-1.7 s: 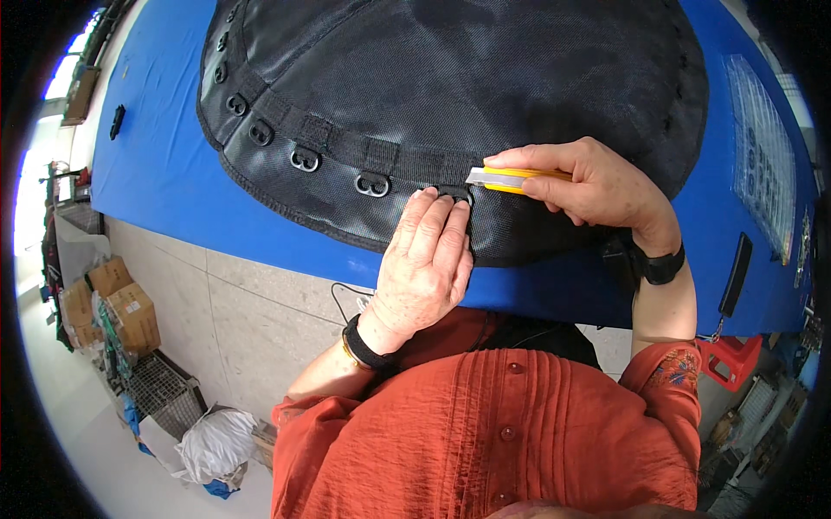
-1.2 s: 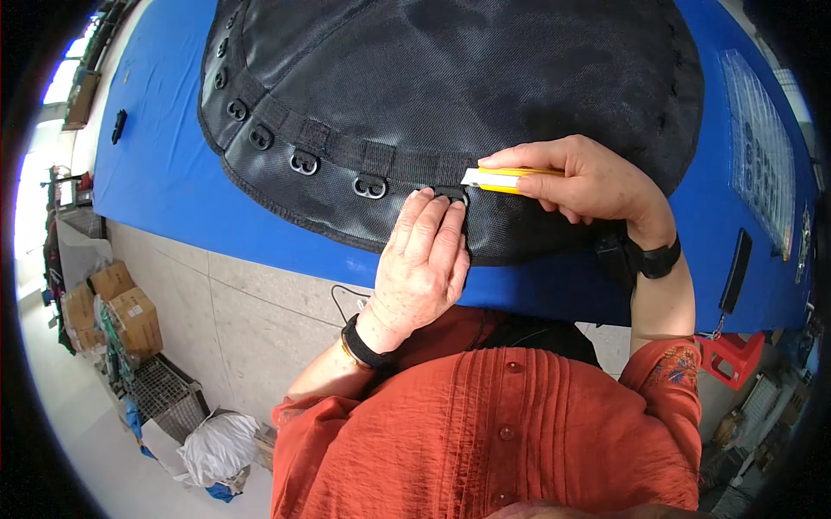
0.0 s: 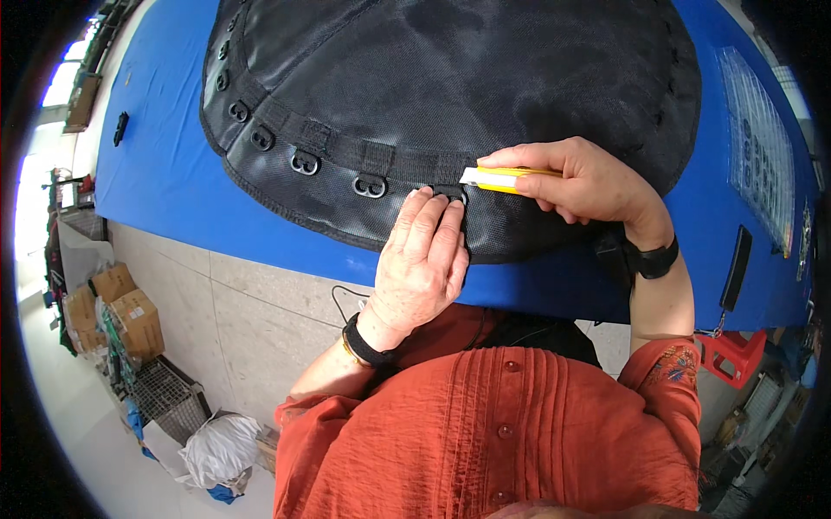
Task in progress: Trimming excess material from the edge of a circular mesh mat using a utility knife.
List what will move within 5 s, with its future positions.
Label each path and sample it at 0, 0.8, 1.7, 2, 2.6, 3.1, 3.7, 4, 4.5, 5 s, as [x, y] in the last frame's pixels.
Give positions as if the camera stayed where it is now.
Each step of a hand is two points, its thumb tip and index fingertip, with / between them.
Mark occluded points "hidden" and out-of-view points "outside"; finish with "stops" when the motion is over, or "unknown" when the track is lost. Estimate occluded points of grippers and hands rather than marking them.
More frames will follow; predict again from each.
right hand: [513, 184]/[484, 168] [511, 173]/[472, 157] [510, 176]/[477, 162] [506, 176]/[478, 163] [510, 171]/[480, 163] [502, 168]/[474, 160] [512, 173]/[479, 158] stops

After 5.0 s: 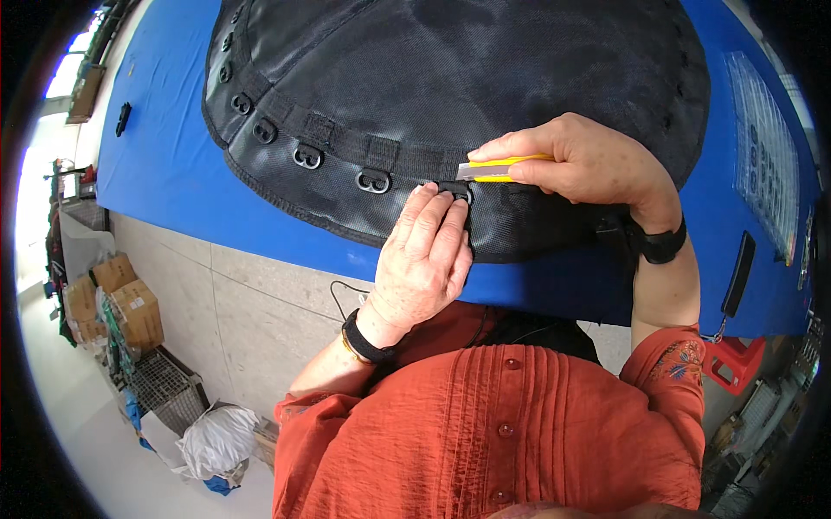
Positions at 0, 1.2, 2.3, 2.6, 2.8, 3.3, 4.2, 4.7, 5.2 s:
yellow utility knife: [510, 169] [509, 168] [567, 180] [578, 177] [586, 171] [581, 169] [584, 175] stops
left hand: [456, 234]/[463, 200] [456, 235]/[463, 201] [463, 227]/[463, 195] [462, 222]/[464, 189] [464, 219]/[465, 186] [459, 217]/[461, 184] [450, 214]/[454, 182] [452, 227]/[454, 188] [453, 224]/[456, 187]
right hand: [513, 175]/[482, 162] [511, 173]/[477, 160] [565, 178]/[545, 147] [576, 176]/[560, 142] [582, 170]/[570, 134] [579, 167]/[567, 133] [575, 159]/[556, 133] [575, 162]/[559, 136] [578, 161]/[563, 134]

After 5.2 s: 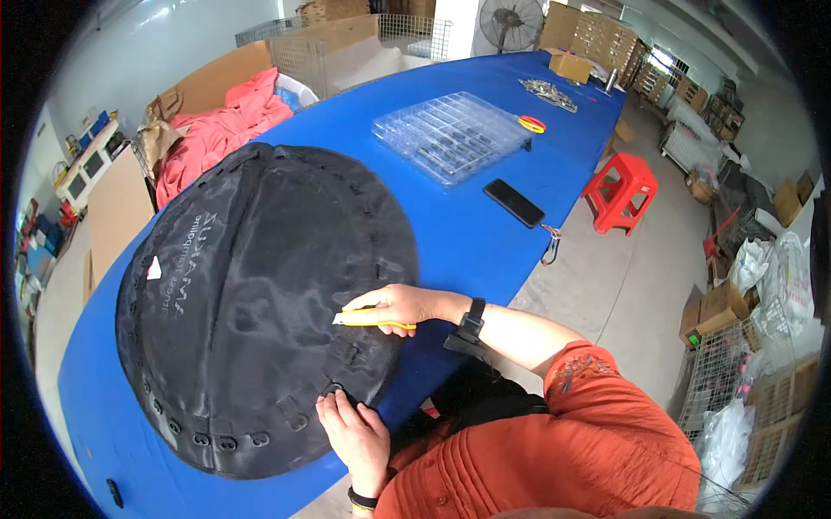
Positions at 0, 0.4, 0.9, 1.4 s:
left hand: [358, 408]/[336, 391] [351, 407]/[331, 391] [354, 413]/[334, 397] [355, 414]/[313, 402]

